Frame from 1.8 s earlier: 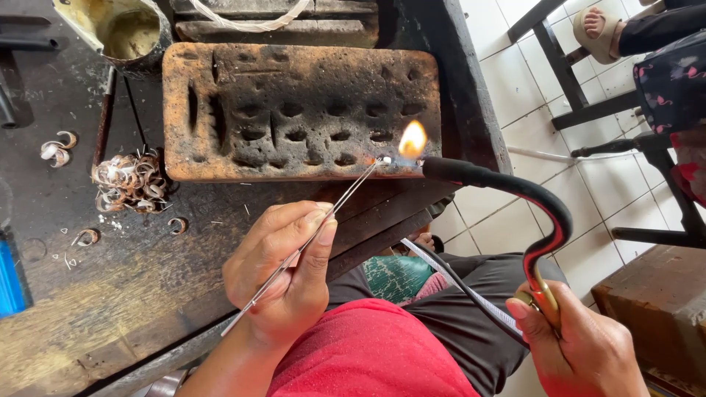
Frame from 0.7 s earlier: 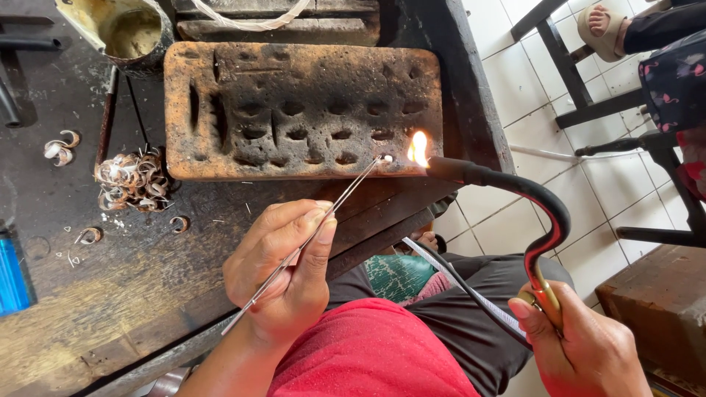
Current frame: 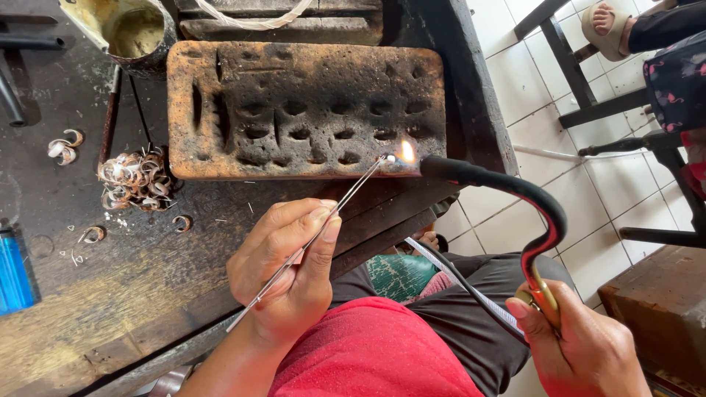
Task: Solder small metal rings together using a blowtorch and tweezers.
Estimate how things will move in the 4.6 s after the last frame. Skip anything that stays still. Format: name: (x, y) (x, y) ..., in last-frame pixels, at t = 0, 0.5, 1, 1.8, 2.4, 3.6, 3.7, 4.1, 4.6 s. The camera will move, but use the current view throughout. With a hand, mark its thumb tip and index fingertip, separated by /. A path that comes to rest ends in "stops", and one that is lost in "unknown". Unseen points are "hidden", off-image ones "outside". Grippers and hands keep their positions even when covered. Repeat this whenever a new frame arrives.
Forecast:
gas blowtorch with curved black and brass neck: (552, 210) (558, 210) (581, 219) (565, 220) (553, 220) (550, 215) (551, 216) (553, 216) (568, 214)

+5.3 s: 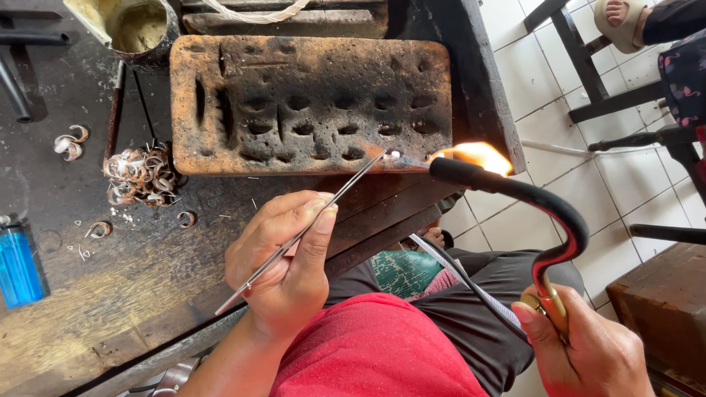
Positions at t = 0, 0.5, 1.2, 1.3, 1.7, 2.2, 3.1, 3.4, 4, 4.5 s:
gas blowtorch with curved black and brass neck: (571, 217) (566, 218) (568, 215) (570, 214) (570, 213) (570, 217) (571, 217) (571, 216) (573, 218) (593, 214)

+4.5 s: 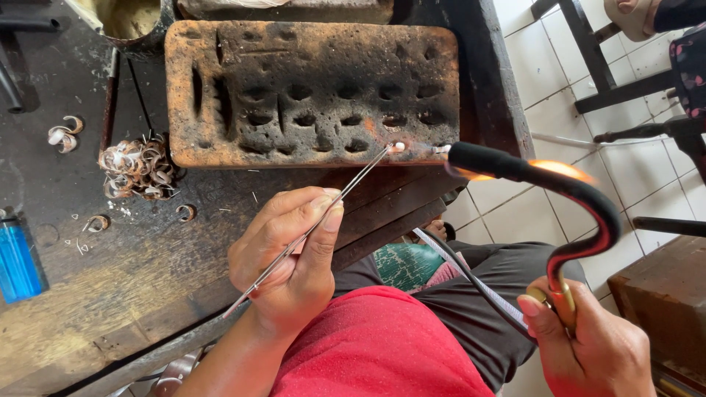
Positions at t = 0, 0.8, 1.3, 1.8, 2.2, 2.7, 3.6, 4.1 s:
gas blowtorch with curved black and brass neck: (604, 208) (670, 207) (662, 204) (664, 202) (676, 189) (680, 167) (665, 135) (669, 100)
long steel tweezers: (307, 233) (307, 233) (307, 234) (307, 233) (319, 226) (278, 238) (222, 128) (0, 198)
small silver ring: (399, 146) (399, 146) (399, 146) (400, 147) (383, 102) (381, 112) (371, 115) (165, 125)
left hand: (336, 212)/(328, 208) (336, 210)/(327, 209) (336, 212)/(327, 211) (336, 212)/(327, 211) (347, 200)/(342, 195) (319, 207)/(305, 199) (272, 113)/(272, 129) (40, 157)/(22, 177)
right hand: (530, 302)/(542, 294) (541, 296)/(561, 315) (542, 295)/(553, 310) (542, 295)/(552, 312) (549, 291)/(549, 301) (552, 277)/(549, 298) (547, 261)/(542, 270) (551, 244)/(547, 256)

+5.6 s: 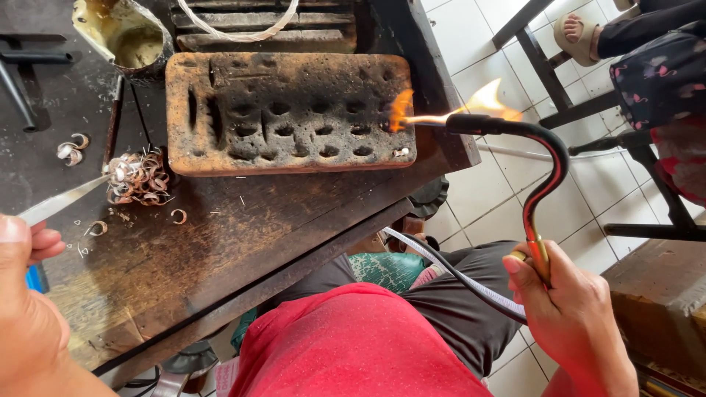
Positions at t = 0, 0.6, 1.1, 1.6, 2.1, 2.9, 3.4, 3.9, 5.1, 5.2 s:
gas blowtorch with curved black and brass neck: (556, 150) (551, 144) (546, 140) (501, 122) (506, 122) (513, 136) (525, 134) (541, 138) (562, 143) (561, 143)
long steel tweezers: (39, 212) (24, 211) (2, 220) outside outside (89, 251) (205, 163) (163, 152) (324, 107) (328, 105)
left hand: (13, 224)/(22, 219) outside/(15, 220) outside (3, 228)/(0, 227) outside (141, 231)/(137, 230) (221, 188)/(200, 194) (198, 177)/(199, 189) (323, 129)/(303, 127) (324, 128)/(312, 125)
right hand: (516, 262)/(516, 272) (508, 255)/(512, 272) (503, 258)/(504, 262) (469, 231)/(478, 254) (473, 232)/(478, 250) (470, 241)/(471, 264) (477, 248)/(474, 268) (483, 253)/(483, 276) (492, 260)/(491, 275) (492, 260)/(491, 277)

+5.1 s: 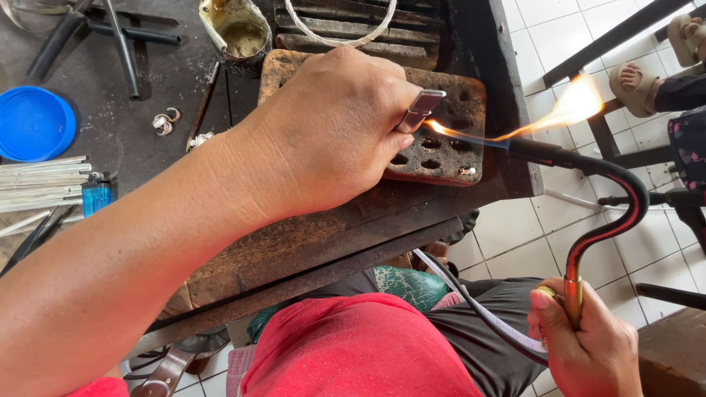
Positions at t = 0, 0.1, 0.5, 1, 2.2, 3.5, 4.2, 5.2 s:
gas blowtorch with curved black and brass neck: (635, 187) (634, 187) (630, 188) (630, 176) (536, 183) (545, 193) (491, 178) (470, 169)
long steel tweezers: (414, 117) (418, 116) (426, 109) (246, 103) (301, 194) (293, 195) (188, 219) (184, 219)
tiny sliver of solder wire: hidden hidden hidden (375, 124) (367, 130) (367, 135) (246, 133) (240, 134)
left hand: (408, 137)/(389, 132) (408, 136)/(398, 132) (409, 128)/(398, 131) (325, 107)/(320, 113) (319, 183)/(315, 179) (313, 185)/(310, 181) (209, 197)/(202, 194) (210, 192)/(202, 190)
right hand: (541, 294)/(536, 309) (540, 294)/(536, 312) (540, 295)/(536, 308) (532, 287)/(529, 303) (484, 279)/(487, 294) (489, 282)/(491, 297) (440, 268)/(442, 277) (426, 261)/(431, 266)

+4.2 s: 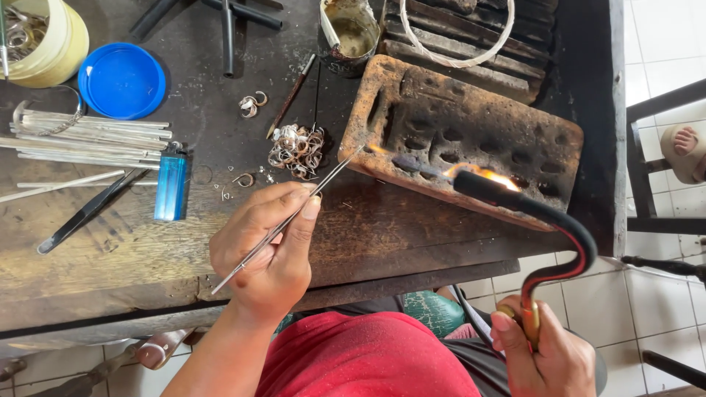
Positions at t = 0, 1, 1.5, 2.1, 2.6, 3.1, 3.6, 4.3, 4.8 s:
gas blowtorch with curved black and brass neck: (579, 235) (554, 220) (555, 220) (567, 215) (552, 228) (542, 227) (537, 227) outside outside
long steel tweezers: (287, 222) (283, 221) (285, 218) (284, 218) (277, 210) (276, 205) (274, 205) (254, 115) hidden
left hand: (310, 203)/(305, 199) (311, 198)/(306, 195) (309, 199)/(304, 195) (309, 197)/(304, 193) (302, 195)/(300, 194) (298, 196)/(301, 198) (297, 195)/(300, 197) (301, 87)/(306, 99) outside/(339, 34)
right hand: (504, 314)/(501, 323) (488, 303)/(488, 308) (491, 302)/(489, 311) (493, 301)/(491, 310) (491, 309)/(488, 312) (484, 310)/(489, 307) (481, 309)/(483, 310) (592, 311)/(577, 319) (632, 333)/(617, 339)

